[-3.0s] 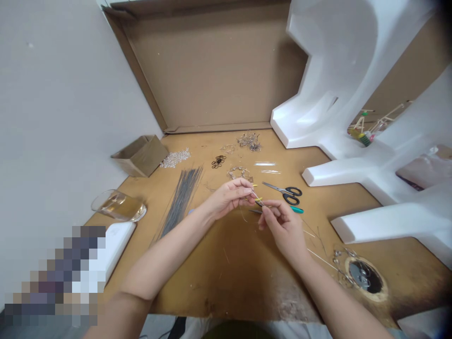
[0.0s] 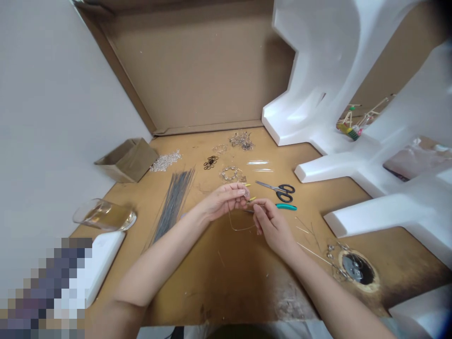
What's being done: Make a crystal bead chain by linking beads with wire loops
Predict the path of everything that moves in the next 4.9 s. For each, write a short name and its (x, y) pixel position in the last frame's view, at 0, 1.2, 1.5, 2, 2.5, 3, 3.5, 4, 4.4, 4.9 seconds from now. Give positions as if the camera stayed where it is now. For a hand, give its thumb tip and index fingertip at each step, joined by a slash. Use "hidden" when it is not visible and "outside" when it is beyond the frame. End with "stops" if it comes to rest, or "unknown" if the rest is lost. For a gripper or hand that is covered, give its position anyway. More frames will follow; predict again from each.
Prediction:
thin wire with crystal beads: (249, 227) (252, 219) (255, 218) (254, 215) (249, 227) (250, 224) (250, 227) stops
clear crystal bead: hidden hidden hidden hidden hidden hidden (210, 162) (246, 189) (247, 192) (248, 194)
left hand: (245, 193)/(247, 194) (251, 202)/(247, 203) (254, 203)/(248, 207) (251, 197)/(245, 200) (194, 154)/(193, 157) (179, 161)/(178, 162) (209, 161)/(208, 160) (245, 189)/(246, 189) (245, 195)/(247, 191) (245, 197)/(246, 192)
right hand: (255, 206)/(249, 207) (253, 201)/(247, 210) (253, 206)/(251, 213) (255, 203)/(251, 214) (255, 200)/(255, 212) stops

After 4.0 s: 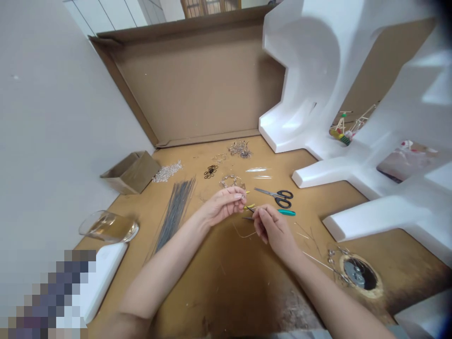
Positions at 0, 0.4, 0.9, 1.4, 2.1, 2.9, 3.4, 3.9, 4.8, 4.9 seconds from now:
thin wire with crystal beads: (251, 234) (251, 234) (251, 235) (251, 236) (249, 217) (251, 225) stops
left hand: (242, 196)/(244, 196) (242, 202)/(244, 198) (242, 203)/(243, 198) (247, 207)/(247, 201) (247, 210)/(251, 212) unknown

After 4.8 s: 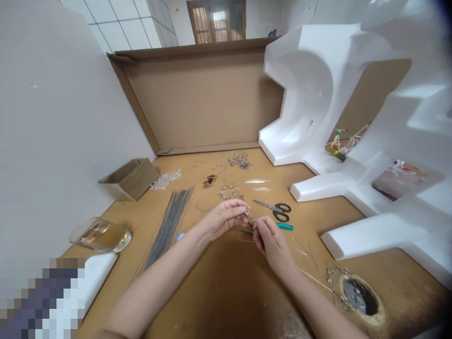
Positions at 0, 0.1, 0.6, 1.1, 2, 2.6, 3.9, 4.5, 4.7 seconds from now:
thin wire with crystal beads: (251, 238) (251, 238) (251, 239) (251, 238) (249, 225) (246, 230) (244, 210) (223, 196) (226, 199)
clear crystal bead: (247, 211) (247, 211) (247, 212) (248, 214) (246, 217) (237, 213) hidden hidden hidden
left hand: (247, 209)/(248, 210) (246, 210)/(249, 210) (247, 209)/(249, 211) (248, 212)/(250, 211) (249, 212)/(244, 215) (242, 205)/(237, 208) (221, 198)/(226, 203) (189, 183)/(201, 189) (192, 187)/(203, 193)
right hand: (259, 220)/(256, 232) (259, 220)/(256, 233) (259, 220)/(256, 232) (258, 220)/(256, 233) (254, 219)/(244, 225) (257, 214)/(240, 223) (263, 203)/(258, 198) (245, 181)/(238, 182) (248, 184)/(243, 183)

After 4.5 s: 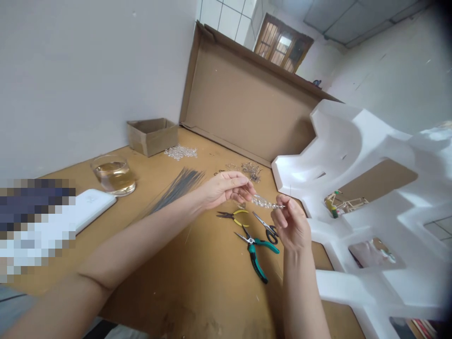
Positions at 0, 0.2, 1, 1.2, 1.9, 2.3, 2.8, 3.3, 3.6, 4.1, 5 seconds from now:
thin wire with crystal beads: (266, 203) (265, 206) (260, 214) (255, 218) (257, 212) (255, 212) (250, 212) (253, 205) (239, 197) (234, 195) (212, 204)
left hand: (248, 180)/(249, 188) (249, 185)/(248, 192) (256, 196)/(256, 196) (259, 202)/(258, 203) (255, 192)/(254, 194) (256, 189)/(255, 193) (252, 185)/(252, 190) (257, 194)/(261, 197) (262, 210)/(261, 205) (265, 210)/(258, 208) (232, 219)/(233, 220)
right hand: (286, 201)/(279, 198) (285, 203)/(281, 201) (281, 204)/(278, 205) (270, 208)/(267, 208) (279, 205)/(275, 203) (269, 207)/(268, 206) (266, 209)/(261, 207) (269, 208)/(269, 205) (263, 210)/(265, 209) (264, 208)/(265, 210) (259, 263)/(258, 240)

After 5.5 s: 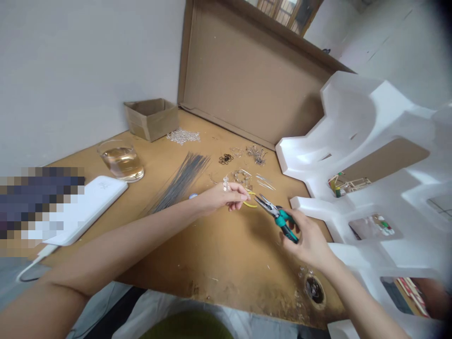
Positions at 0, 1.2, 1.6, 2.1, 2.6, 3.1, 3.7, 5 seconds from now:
thin wire with crystal beads: (226, 184) (237, 180) (238, 181) (238, 181) (240, 188) (243, 194) (236, 189) (233, 222)
teal-handled needle-nose pliers: (280, 218) (288, 216) (287, 215) (289, 209) (286, 207) (288, 210) (308, 203) (301, 217)
left hand: (249, 197)/(247, 199) (262, 192)/(265, 193) (261, 195)/(261, 194) (261, 193)/(259, 195) (250, 171)/(251, 175) (253, 174)/(252, 177) (244, 161)/(243, 165) (263, 207)/(255, 207)
right hand: (284, 236)/(279, 215) (289, 233)/(283, 215) (289, 230)/(284, 217) (295, 218)/(297, 200) (296, 217)/(295, 199) (297, 220)/(298, 201) (314, 217)/(314, 192) (314, 218)/(304, 202)

